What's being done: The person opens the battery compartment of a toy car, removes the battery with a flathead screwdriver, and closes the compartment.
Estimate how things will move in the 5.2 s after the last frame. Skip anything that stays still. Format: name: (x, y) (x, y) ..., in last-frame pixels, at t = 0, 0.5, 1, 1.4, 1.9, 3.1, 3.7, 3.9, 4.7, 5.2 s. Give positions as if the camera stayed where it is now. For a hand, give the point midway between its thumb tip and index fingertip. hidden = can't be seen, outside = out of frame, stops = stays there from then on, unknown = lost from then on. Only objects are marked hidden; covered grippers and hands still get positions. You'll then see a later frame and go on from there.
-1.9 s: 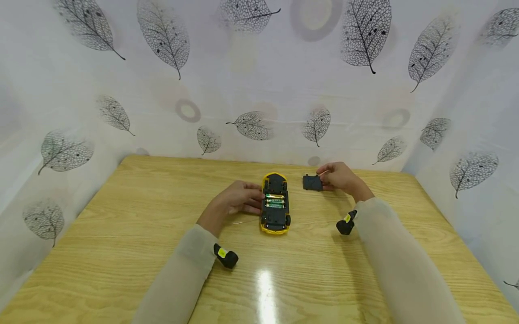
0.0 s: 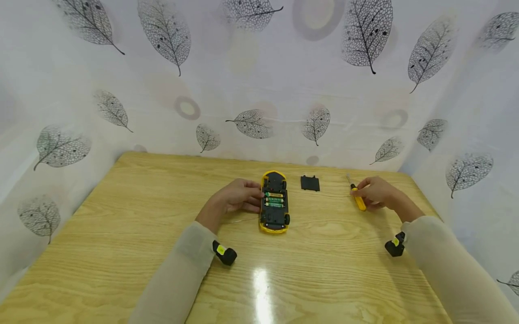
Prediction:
yellow-handled flathead screwdriver: (356, 193) (355, 194) (341, 182) (325, 181) (307, 192) (296, 189) (291, 189) (293, 188) (305, 190) (305, 191)
right hand: (354, 192) (351, 193) (340, 184) (324, 181) (307, 194) (297, 189) (296, 187) (296, 189) (299, 192) (300, 193)

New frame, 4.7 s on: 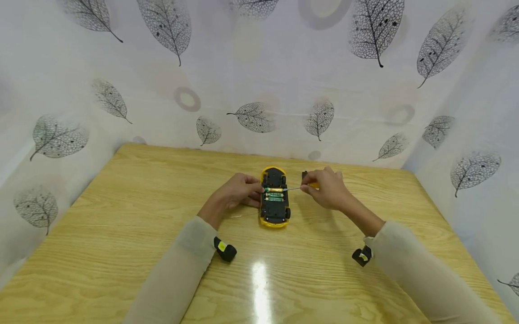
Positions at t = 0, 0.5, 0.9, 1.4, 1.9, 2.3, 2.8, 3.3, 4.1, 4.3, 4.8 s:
yellow-handled flathead screwdriver: (307, 186) (307, 187) (298, 185) (307, 187) (310, 188) (303, 184) (291, 186) (293, 187) (307, 189) (307, 188) (292, 189)

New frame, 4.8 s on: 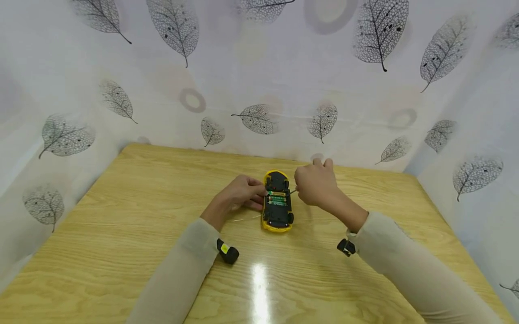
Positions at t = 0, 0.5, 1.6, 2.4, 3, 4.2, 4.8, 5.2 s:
yellow-handled flathead screwdriver: (295, 190) (295, 189) (306, 190) (289, 187) (295, 188) (308, 190) (310, 193) (300, 194)

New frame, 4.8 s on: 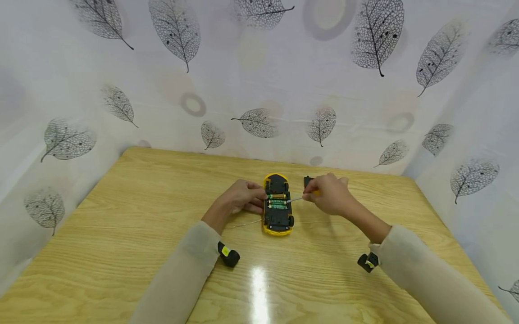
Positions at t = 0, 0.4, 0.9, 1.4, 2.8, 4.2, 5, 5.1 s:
yellow-handled flathead screwdriver: (309, 195) (299, 197) (295, 197) (305, 196) (310, 202) (302, 206) (309, 204) (309, 204)

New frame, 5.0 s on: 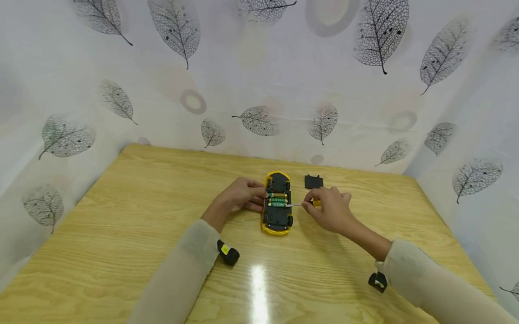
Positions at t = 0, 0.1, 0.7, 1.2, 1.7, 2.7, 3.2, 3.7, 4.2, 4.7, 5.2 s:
yellow-handled flathead screwdriver: (310, 203) (310, 204) (313, 211) (323, 209) (335, 204) (350, 196) (352, 194) (354, 195) (360, 196) stops
right hand: (303, 206) (303, 206) (308, 209) (316, 204) (329, 200) (344, 188) (348, 187) (351, 188) (351, 183) (331, 184) (303, 190)

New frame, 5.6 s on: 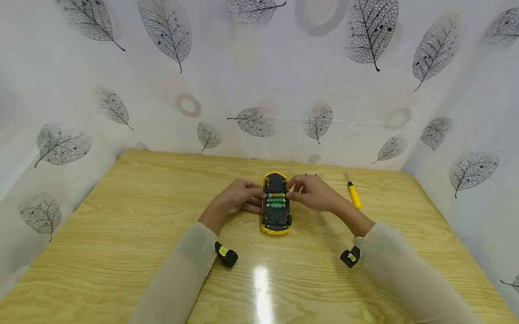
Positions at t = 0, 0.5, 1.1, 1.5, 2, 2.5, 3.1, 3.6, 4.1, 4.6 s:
green and gold battery: (276, 195) (275, 195) (276, 195) (276, 195) (288, 190) (302, 186) (314, 190) stops
right hand: (286, 194) (280, 197) (280, 199) (280, 196) (293, 188) (309, 184) (320, 188) stops

